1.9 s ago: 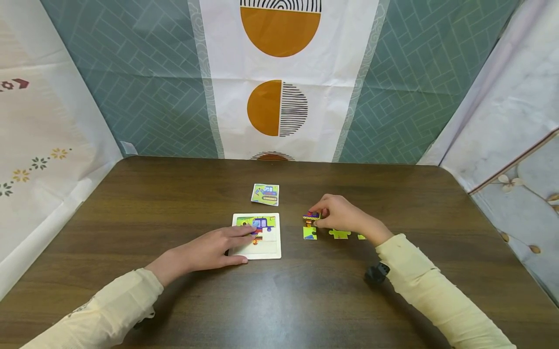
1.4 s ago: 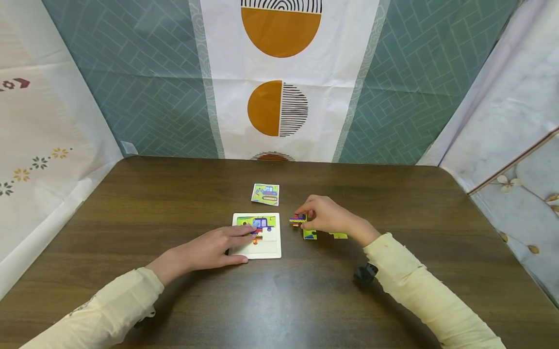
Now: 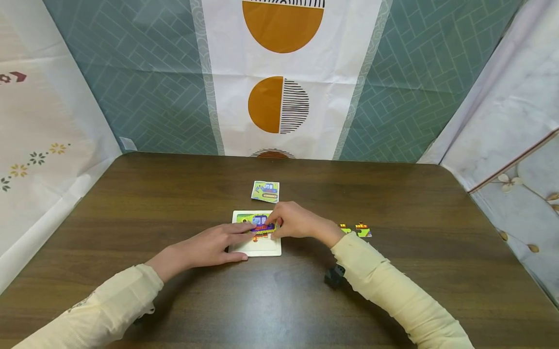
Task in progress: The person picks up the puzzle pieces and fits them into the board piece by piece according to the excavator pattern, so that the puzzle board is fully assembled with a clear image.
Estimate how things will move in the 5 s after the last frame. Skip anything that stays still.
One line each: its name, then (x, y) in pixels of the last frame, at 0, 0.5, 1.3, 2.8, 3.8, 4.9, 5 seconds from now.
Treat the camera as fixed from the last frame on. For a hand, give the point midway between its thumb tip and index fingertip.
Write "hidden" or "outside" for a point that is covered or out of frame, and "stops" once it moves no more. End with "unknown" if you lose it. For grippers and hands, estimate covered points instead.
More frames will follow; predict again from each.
left hand: (249, 247) (250, 247) (258, 247) (254, 245) (237, 235) unknown
right hand: (265, 233) (265, 234) (270, 231) (272, 231) (275, 225) (311, 223) (312, 225)

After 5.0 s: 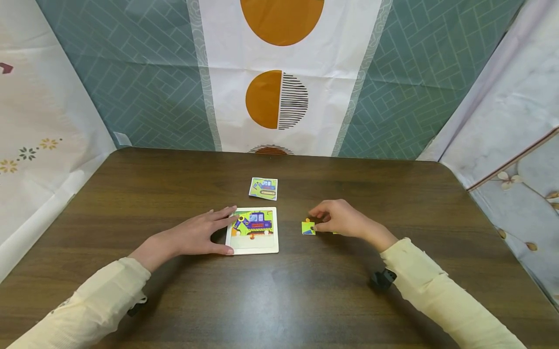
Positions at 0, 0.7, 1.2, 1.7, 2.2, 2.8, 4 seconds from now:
green corner puzzle piece with blue patch: (308, 228) (308, 228) (307, 227) (297, 225) (279, 227) (262, 235) (238, 241)
right hand: (310, 223) (306, 230) (304, 230) (294, 227) (276, 228) (259, 236) (238, 243)

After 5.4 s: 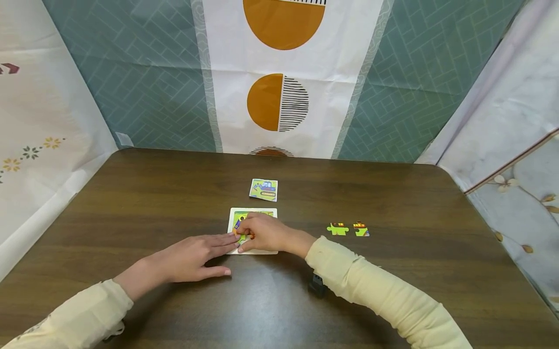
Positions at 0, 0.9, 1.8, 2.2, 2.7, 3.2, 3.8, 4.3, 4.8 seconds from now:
right hand: (236, 246) (239, 237) (239, 237) (242, 238) (262, 222) (288, 212) (318, 216) (334, 224) (337, 230)

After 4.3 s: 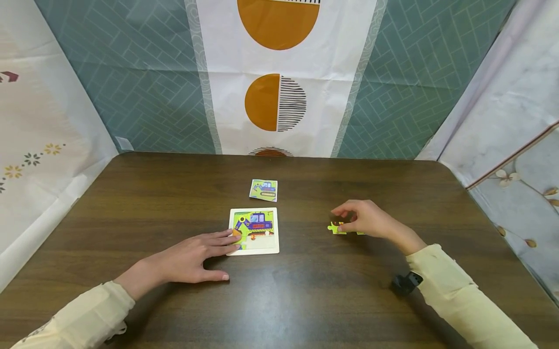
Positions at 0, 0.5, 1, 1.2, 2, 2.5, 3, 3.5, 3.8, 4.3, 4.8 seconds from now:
green puzzle piece with side tabs and red track: (337, 229) (339, 228) (336, 227) (334, 226) (320, 226) (303, 227) (289, 229) (272, 234) (263, 237) (254, 241) (252, 242)
right hand: (334, 223) (337, 229) (334, 229) (332, 228) (318, 229) (300, 229) (285, 231) (269, 237) (262, 241) (250, 245) (249, 245)

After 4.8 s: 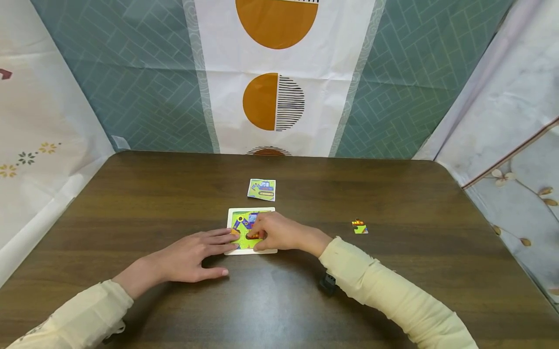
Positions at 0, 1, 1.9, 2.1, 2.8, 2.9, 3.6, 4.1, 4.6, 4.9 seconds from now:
right hand: (248, 245) (249, 246) (254, 242) (254, 241) (268, 219) (273, 218) (300, 210) (331, 210) (355, 218) (357, 225)

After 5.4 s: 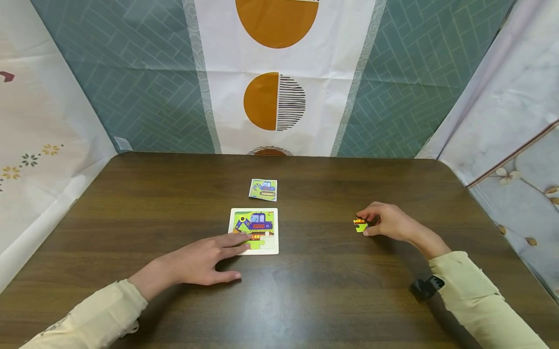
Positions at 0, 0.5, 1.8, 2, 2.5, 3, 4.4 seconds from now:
green corner puzzle piece with red track: (361, 225) (360, 226) (333, 223) (325, 221) (306, 224) (292, 229) (265, 240)
right hand: (359, 226) (357, 227) (331, 224) (323, 223) (305, 226) (289, 231) (263, 242)

